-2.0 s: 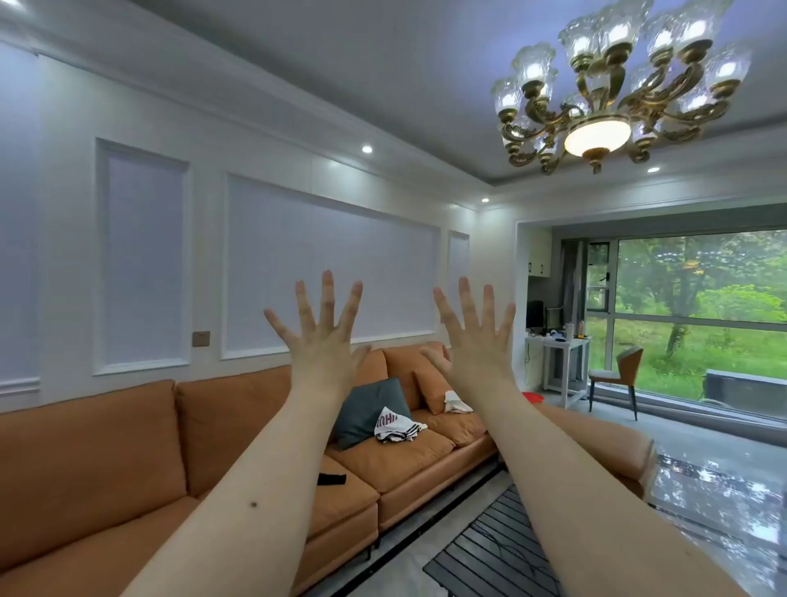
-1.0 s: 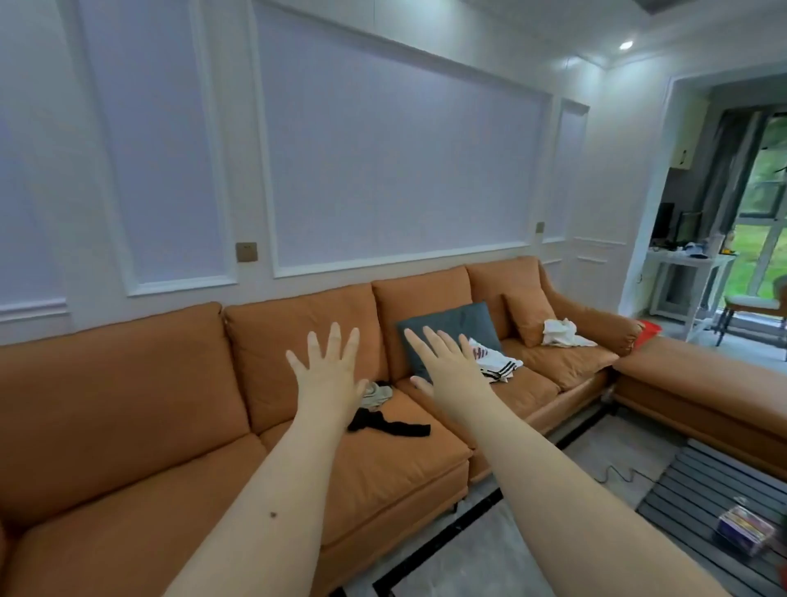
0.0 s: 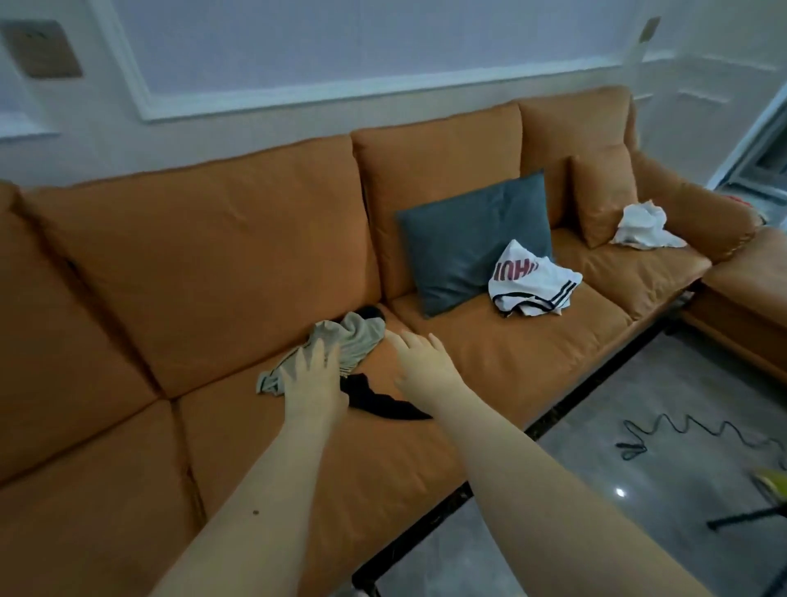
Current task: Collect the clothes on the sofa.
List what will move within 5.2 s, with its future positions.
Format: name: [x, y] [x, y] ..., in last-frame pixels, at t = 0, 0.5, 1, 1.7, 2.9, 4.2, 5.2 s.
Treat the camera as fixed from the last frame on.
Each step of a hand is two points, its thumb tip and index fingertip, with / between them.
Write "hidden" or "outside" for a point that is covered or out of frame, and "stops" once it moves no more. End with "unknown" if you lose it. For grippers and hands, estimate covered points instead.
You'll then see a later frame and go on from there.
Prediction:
olive shirt with black sleeves: [344, 357] [344, 357] [331, 352] [386, 323] [547, 286] [668, 223] [705, 225]
white T-shirt with red lettering and black stripes: [532, 282] [532, 282] [532, 282] [532, 282] [525, 266] [624, 224] [658, 229]
plain white garment: [646, 228] [646, 228] [646, 228] [646, 228] [646, 228] [635, 225] [614, 234]
left hand: [340, 386]/[334, 333] [326, 360]/[318, 325] [331, 376]/[315, 350] [377, 304]/[388, 299] [535, 255]/[523, 238] [662, 198]/[656, 199] [702, 206]/[690, 208]
right hand: [399, 367]/[387, 324] [355, 341]/[347, 319] [349, 360]/[334, 335] [402, 312]/[399, 304] [569, 261]/[568, 260] [687, 200]/[684, 202] [726, 204]/[724, 207]

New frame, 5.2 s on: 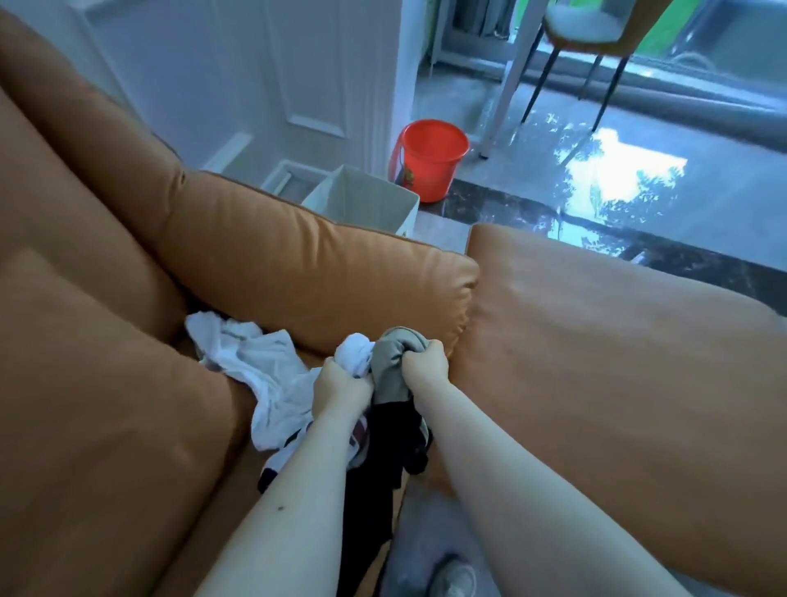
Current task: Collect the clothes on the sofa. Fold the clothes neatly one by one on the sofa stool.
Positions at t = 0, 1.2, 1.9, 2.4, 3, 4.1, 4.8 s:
olive shirt with black sleeves: [391, 412] outside outside outside outside outside outside
white T-shirt with red lettering and black stripes: [301, 443] [654, 224] [452, 276] stops
left hand: [364, 370]/[345, 365] [770, 55]/[776, 63] outside outside outside outside outside
right hand: [412, 357]/[414, 346] outside outside outside outside outside outside

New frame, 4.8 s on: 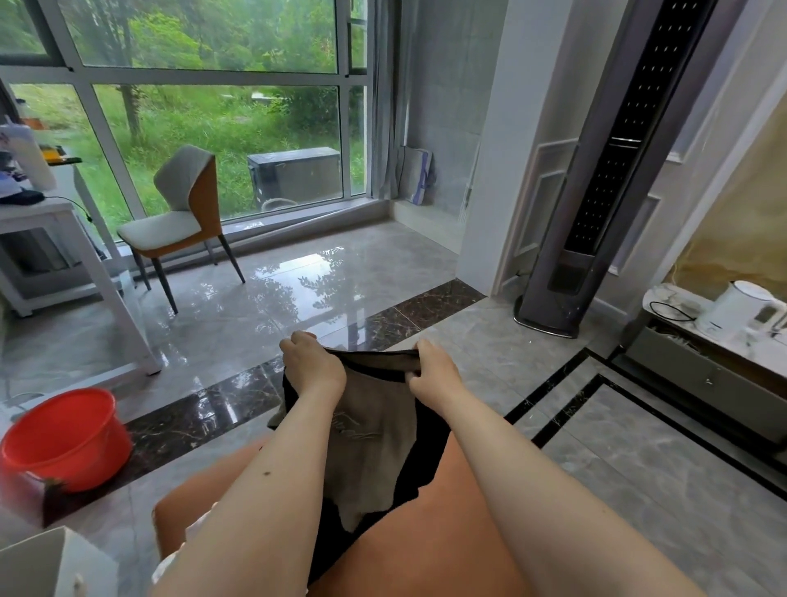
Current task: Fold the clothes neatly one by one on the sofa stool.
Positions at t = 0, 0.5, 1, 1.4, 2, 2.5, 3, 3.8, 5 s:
olive shirt with black sleeves: [371, 437] [384, 386] [412, 319] [423, 324] [393, 339] [369, 238] [384, 428] [404, 484] [391, 474]
left hand: [315, 360]/[307, 340] [310, 323]/[312, 322] [387, 324]/[362, 297] [388, 322]/[387, 320] [333, 309]/[329, 311] [301, 210]/[290, 189] [358, 481]/[362, 476] [351, 493]/[353, 488] [298, 450]/[303, 439]
right hand: [408, 374]/[415, 361] [428, 315]/[418, 311] [414, 254]/[408, 255] [437, 252]/[433, 255] [430, 265]/[417, 265] [432, 191]/[417, 180] [460, 426]/[444, 424] [398, 483]/[383, 480] [341, 481]/[328, 473]

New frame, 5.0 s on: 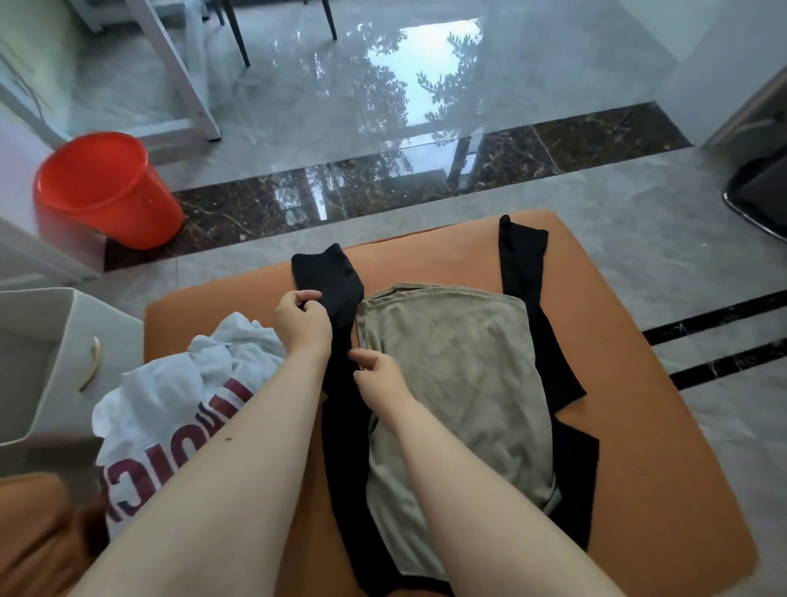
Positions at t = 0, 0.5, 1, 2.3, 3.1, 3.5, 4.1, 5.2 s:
olive shirt with black sleeves: [449, 406] [450, 463] [488, 446] [571, 454] [464, 441] [458, 448] [463, 429] [453, 348]
left hand: [304, 311]/[320, 293] [415, 401]/[432, 409] [488, 344]/[493, 341] [609, 331]/[639, 326] [400, 585]/[390, 586] [383, 572]/[368, 577] [385, 461]/[385, 464] [402, 375]/[395, 395]
right hand: [364, 380]/[351, 356] [496, 472]/[480, 434] [556, 401]/[542, 371] [675, 410]/[670, 407] outside outside [549, 479]/[547, 479] [524, 384]/[517, 402]

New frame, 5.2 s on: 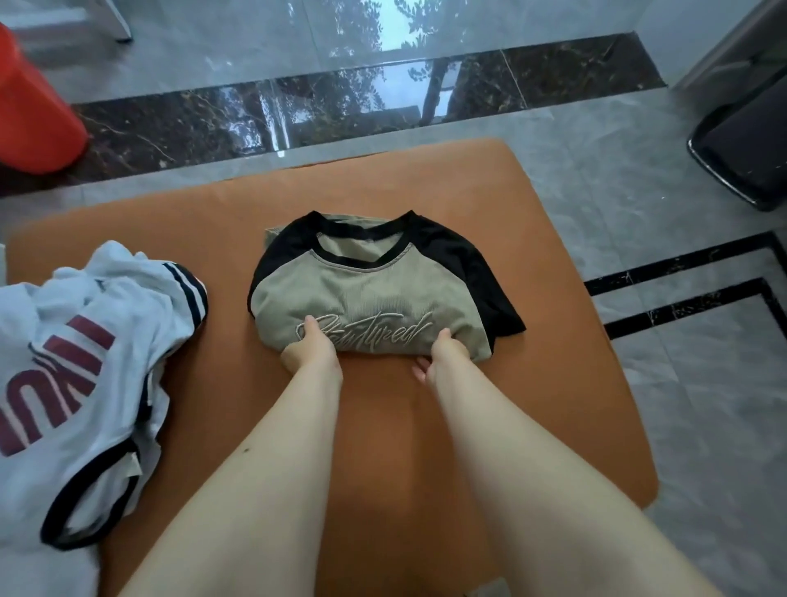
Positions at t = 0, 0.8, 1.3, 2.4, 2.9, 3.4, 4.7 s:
olive shirt with black sleeves: [373, 289] [380, 315] [485, 267] hidden hidden hidden hidden
left hand: [310, 317]/[306, 339] [329, 317]/[314, 335] [438, 307]/[436, 274] [411, 321]/[386, 300] [54, 397]/[69, 379] [79, 511]/[17, 519] unknown
right hand: [441, 325]/[436, 344] [441, 335]/[440, 353] [467, 339]/[453, 326] [451, 344]/[456, 343] [170, 393]/[186, 375] [98, 442]/[125, 417] unknown

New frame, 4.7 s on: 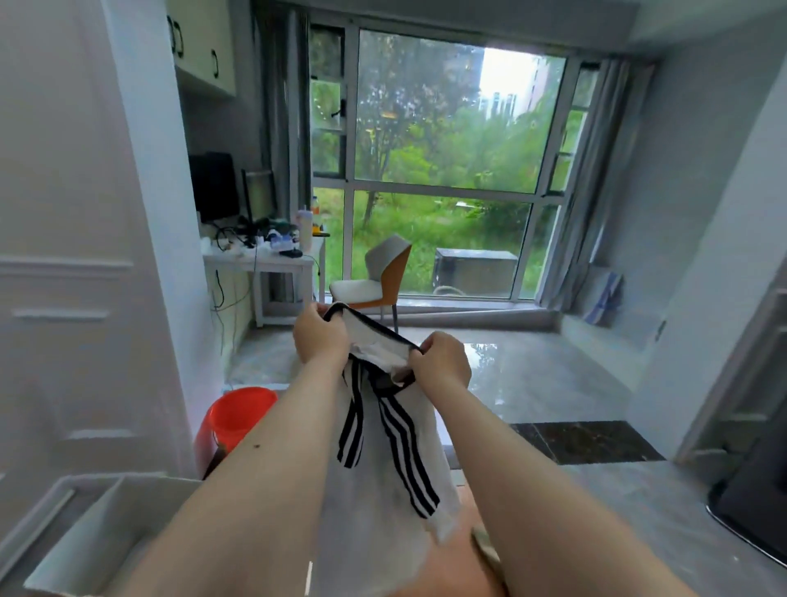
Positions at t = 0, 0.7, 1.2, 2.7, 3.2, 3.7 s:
white T-shirt with red lettering and black stripes: [381, 455] [361, 473] [375, 527] [401, 491] [420, 507] [409, 486]
left hand: [333, 307]/[332, 312] [270, 366]/[277, 360] [289, 441]/[293, 447] [407, 369]/[403, 379] [430, 389]/[431, 406] [418, 364]/[427, 369]
right hand: [416, 349]/[419, 352] [452, 370]/[453, 367] [445, 398]/[452, 413] [446, 374]/[449, 389] [443, 389]/[447, 394] [428, 346]/[427, 371]

